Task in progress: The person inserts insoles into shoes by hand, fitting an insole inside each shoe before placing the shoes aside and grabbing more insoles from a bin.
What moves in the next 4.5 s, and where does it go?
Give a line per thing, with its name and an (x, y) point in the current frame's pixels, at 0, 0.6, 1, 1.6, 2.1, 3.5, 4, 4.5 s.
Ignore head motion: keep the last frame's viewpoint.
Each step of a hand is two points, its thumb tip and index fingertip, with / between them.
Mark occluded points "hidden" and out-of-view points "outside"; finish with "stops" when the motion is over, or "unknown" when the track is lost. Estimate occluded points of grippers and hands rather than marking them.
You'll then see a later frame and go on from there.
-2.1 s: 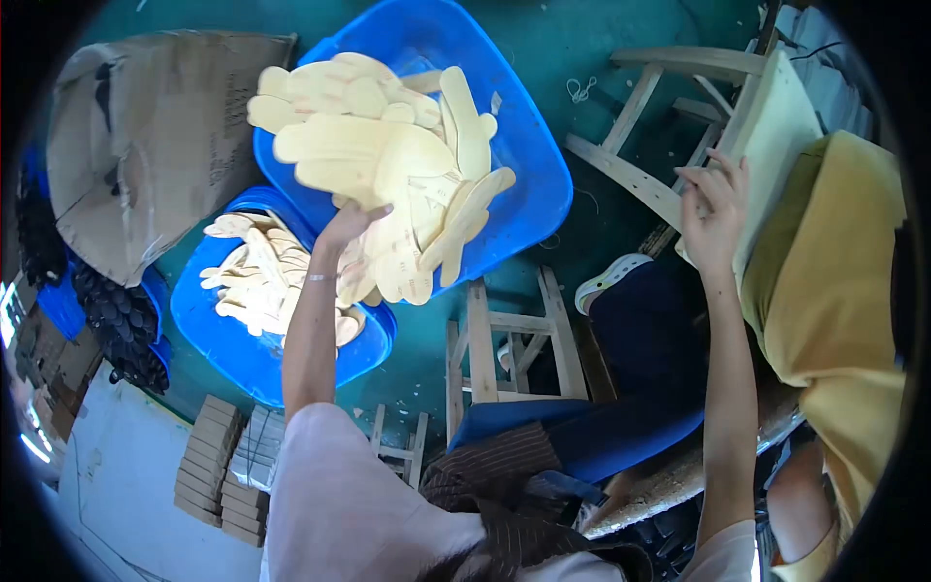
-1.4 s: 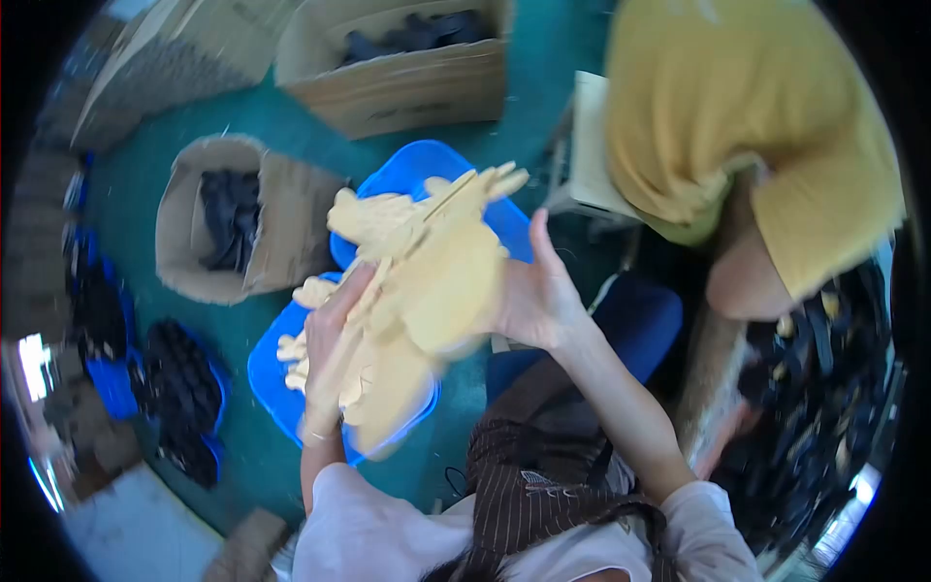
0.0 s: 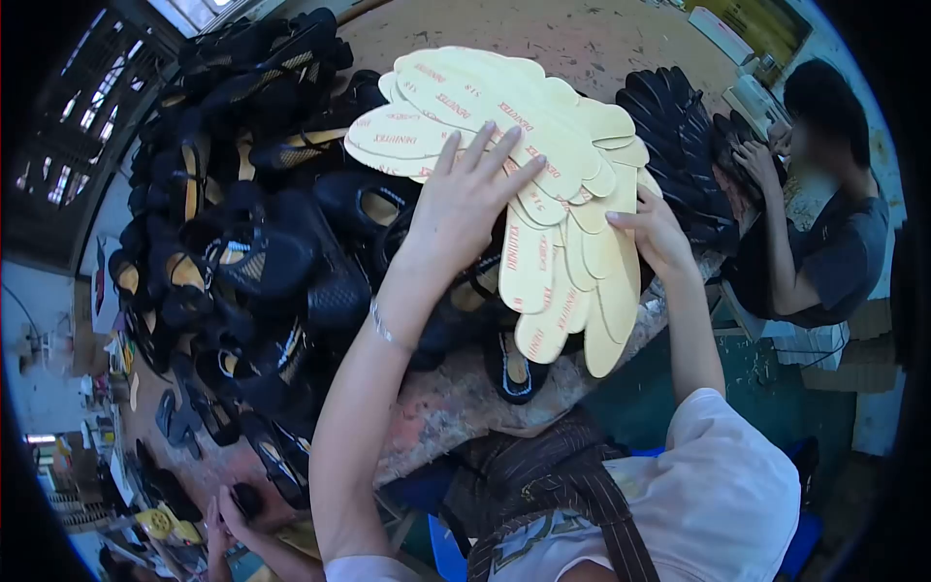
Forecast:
stack of yellow insoles: (531, 182) (556, 155) (548, 149) (573, 209) (518, 237) (441, 363) stops
black mesh shoe: hidden (236, 295) (275, 230) (372, 518) (408, 427) (402, 434) (407, 427) (406, 427)
left hand: (487, 194)/(542, 157) (314, 366)/(279, 333) (229, 254)/(229, 222) (365, 501)/(360, 504) (470, 428)/(445, 401) (419, 452)/(359, 422) (430, 447)/(417, 434) (431, 448)/(426, 431)
right hand: (611, 213)/(608, 176) (543, 138)/(564, 115) (535, 136)/(559, 102) (538, 136)/(508, 115) (508, 218)/(480, 205) (438, 432)/(417, 426) (444, 419)/(426, 403) (440, 401)/(429, 395)

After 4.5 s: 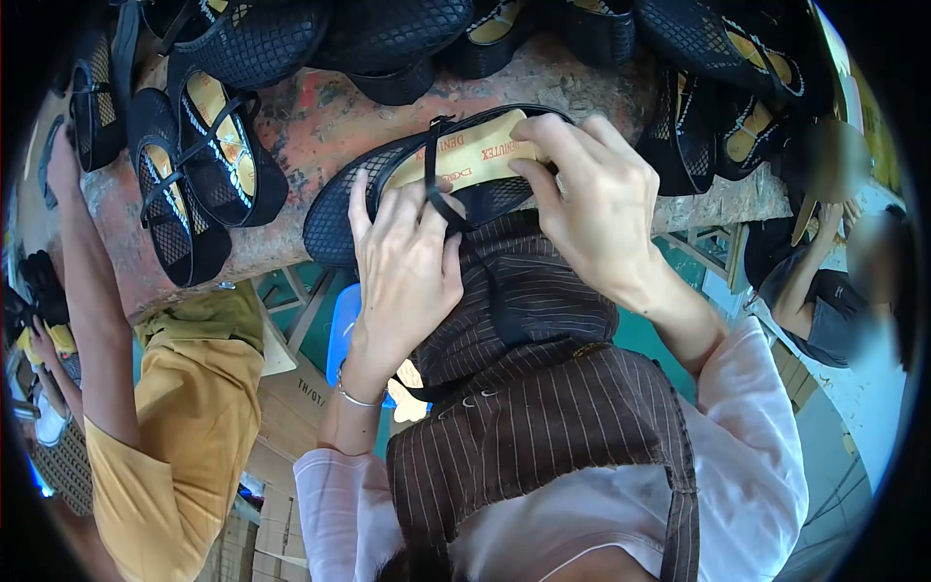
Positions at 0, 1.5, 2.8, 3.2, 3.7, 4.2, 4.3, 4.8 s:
stack of yellow insoles: (834, 124) hidden hidden hidden (852, 140) stops
black mesh shoe: (444, 178) (374, 197) (265, 185) stops
yellow insole: (465, 157) (389, 184) hidden hidden (260, 188) stops
black mesh shoe: hidden hidden hidden (636, 148) (465, 165) (475, 215) stops
yellow insole: hidden hidden hidden hidden hidden (637, 61) (663, 68) (672, 76)
yellow insole: hidden hidden hidden hidden hidden (714, 100) (687, 81) (772, 88)
left hand: (446, 235)/(457, 201) (396, 241)/(361, 184) unknown

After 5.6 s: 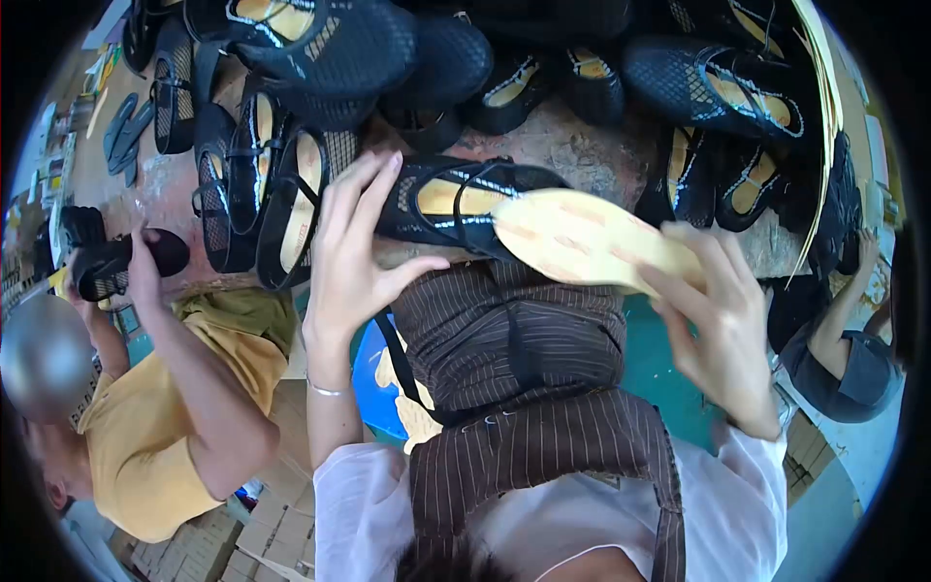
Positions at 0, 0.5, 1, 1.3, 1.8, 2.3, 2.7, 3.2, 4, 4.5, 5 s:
stack of yellow insoles: (826, 131) (826, 131) (826, 131) (826, 131) (826, 131) (826, 131) (826, 131) (826, 131) (809, 76) (823, 167) (823, 167)
black mesh shoe: (458, 204) (459, 205) (467, 200) (481, 204) (489, 209) (484, 211) (484, 213) (490, 217) (190, 233) (265, 191) (269, 186)
yellow insole: (596, 243) (477, 203) (478, 193) (511, 207) (516, 210) (514, 210) (513, 210) (516, 213) (163, 201) (263, 177) (269, 182)
black mesh shoe: (313, 32) (313, 32) (313, 32) (313, 32) (313, 32) (313, 32) (313, 32) (313, 32) (313, 32) (313, 32) (291, 98)
left hand: (432, 251)/(393, 154) (423, 240)/(415, 153) (483, 262)/(483, 209) (481, 253)/(480, 187) (494, 264)/(518, 202) (487, 260)/(514, 190) (493, 264)/(510, 192) (534, 268)/(490, 188) (332, 447)/(285, 421) (321, 271)/(285, 239) (240, 32)/(275, 6)
right hand: (666, 308)/(652, 269) (516, 236)/(497, 216) (520, 234)/(502, 207) (569, 229)/(568, 190) (572, 234)/(580, 177) (563, 236)/(563, 177) (584, 208)/(577, 173) (579, 214)/(574, 190) unknown

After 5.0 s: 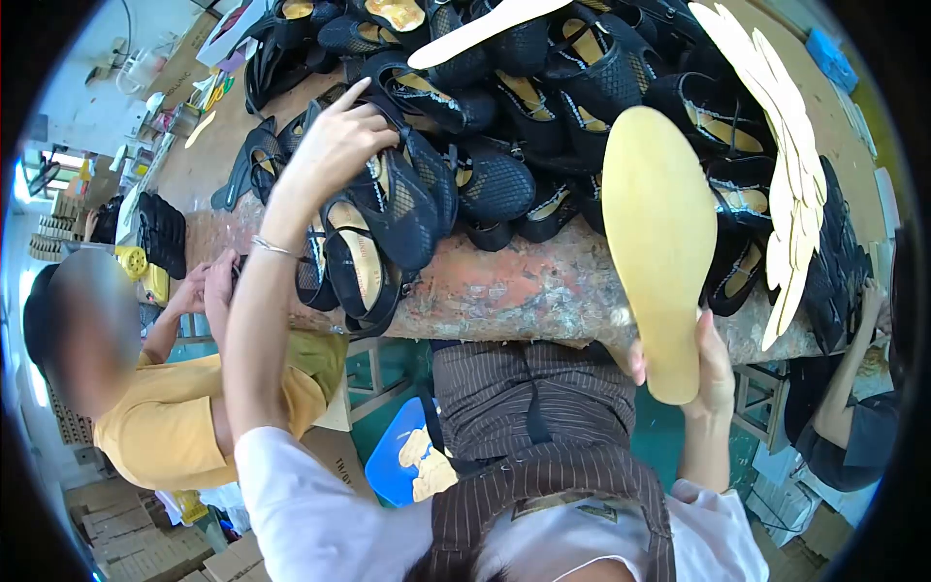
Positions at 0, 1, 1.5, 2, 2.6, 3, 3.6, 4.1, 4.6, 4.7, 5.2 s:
black mesh shoe: (390, 196) (526, 302) (536, 309) (536, 312) (542, 313) (541, 315) (543, 299) (551, 351) (357, 236) (352, 237) (346, 224)
yellow insole: (662, 247) (614, 308) (570, 304) (548, 308) (563, 308) (564, 309) (563, 301) (452, 268) (358, 242) (357, 248) (357, 232)
yellow insole: hidden hidden hidden hidden hidden hidden hidden hidden hidden (845, 249) (761, 240)
left hand: (363, 141)/(387, 130) (529, 346)/(507, 293) (505, 337)/(498, 267) (505, 335)/(499, 270) (526, 349)/(549, 311) (529, 350)/(553, 306) (549, 333)/(539, 305) (587, 404)/(569, 374) (387, 312)/(368, 298) (404, 327)/(378, 306) (437, 129)/(409, 128)
right hand: (715, 312)/(645, 299) (666, 344)/(655, 315) (597, 325)/(582, 301) (560, 324)/(550, 307) (608, 315)/(609, 259) (621, 302)/(620, 284) (620, 300)/(628, 284) (784, 125)/(794, 104) (804, 105)/(830, 96) unknown

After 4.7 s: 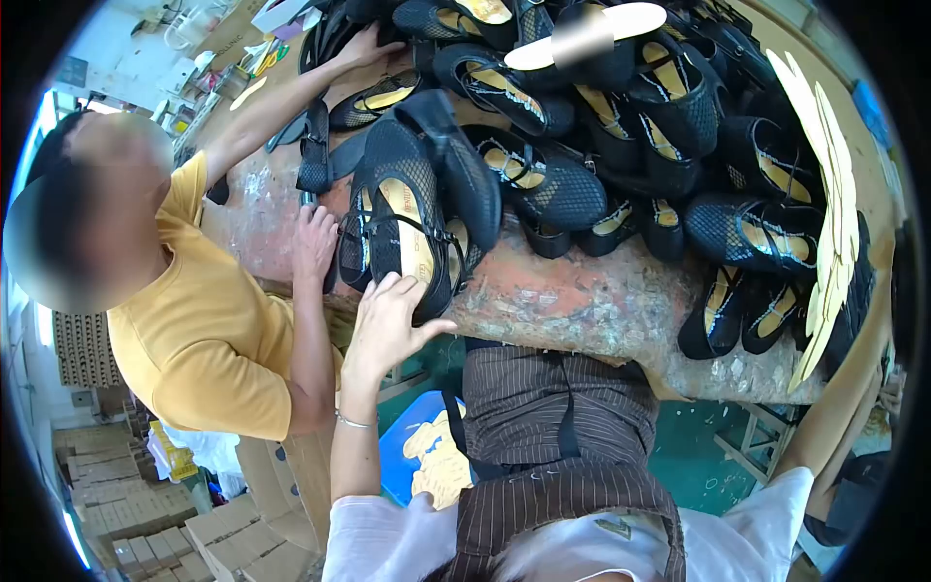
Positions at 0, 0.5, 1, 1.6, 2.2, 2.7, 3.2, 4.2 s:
black mesh shoe: (503, 90) (501, 88) (557, 306) (562, 299) (565, 294) (573, 304) (586, 298) (421, 209)
yellow insole: (870, 313) (814, 290) (681, 328) (581, 296) (581, 289) (593, 296) (446, 220) (446, 220)
left hand: (445, 316)/(421, 291) (506, 126)/(477, 120) (574, 346)/(591, 329) (526, 330)/(526, 261) (544, 345)/(543, 299) (548, 344)/(580, 303) (593, 341)/(576, 317) (322, 302)/(340, 251)

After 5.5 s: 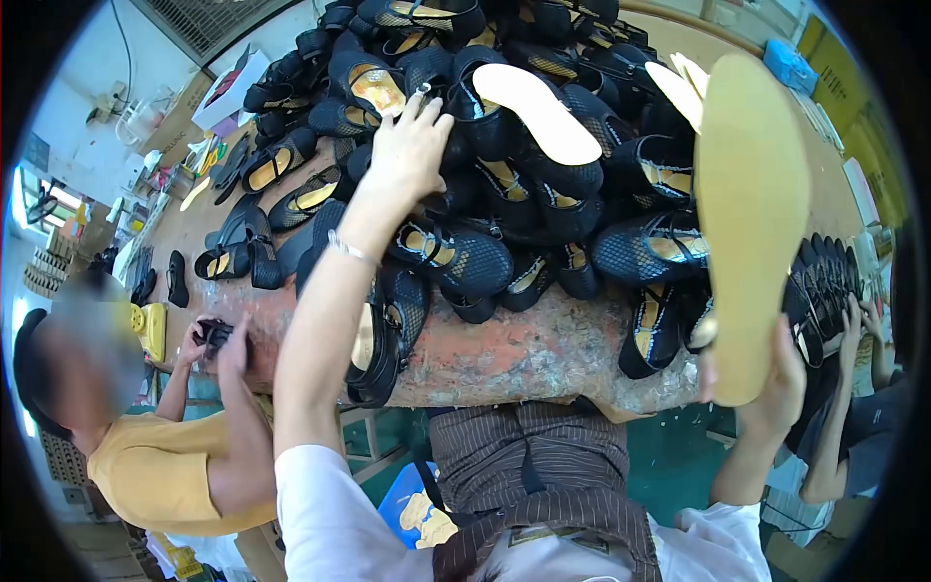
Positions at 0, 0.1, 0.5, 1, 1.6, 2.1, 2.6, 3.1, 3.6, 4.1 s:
black mesh shoe: (425, 90) (428, 84) (434, 108) (522, 327) (521, 363) (515, 363) (520, 362) (526, 365) stops
yellow insole: (749, 226) (705, 263) (647, 285) (678, 281) (583, 373) (525, 363) (529, 356) (550, 363) stops
left hand: (431, 177)/(445, 122) (424, 169)/(434, 125) (466, 164)/(451, 126) (599, 413)/(570, 376) (504, 402)/(495, 335) (495, 387)/(480, 323) (522, 400)/(527, 366) (524, 401)/(543, 367) (527, 398)/(544, 369) (525, 400)/(544, 350)
right hand: (787, 312)/(730, 295) (752, 338)/(690, 317) (703, 340)/(646, 327) (716, 345)/(674, 323) (634, 399)/(619, 371) (555, 385)/(540, 361) (549, 383)/(537, 357) (591, 377)/(596, 340) (593, 368)/(589, 341) (595, 354)/(589, 341)

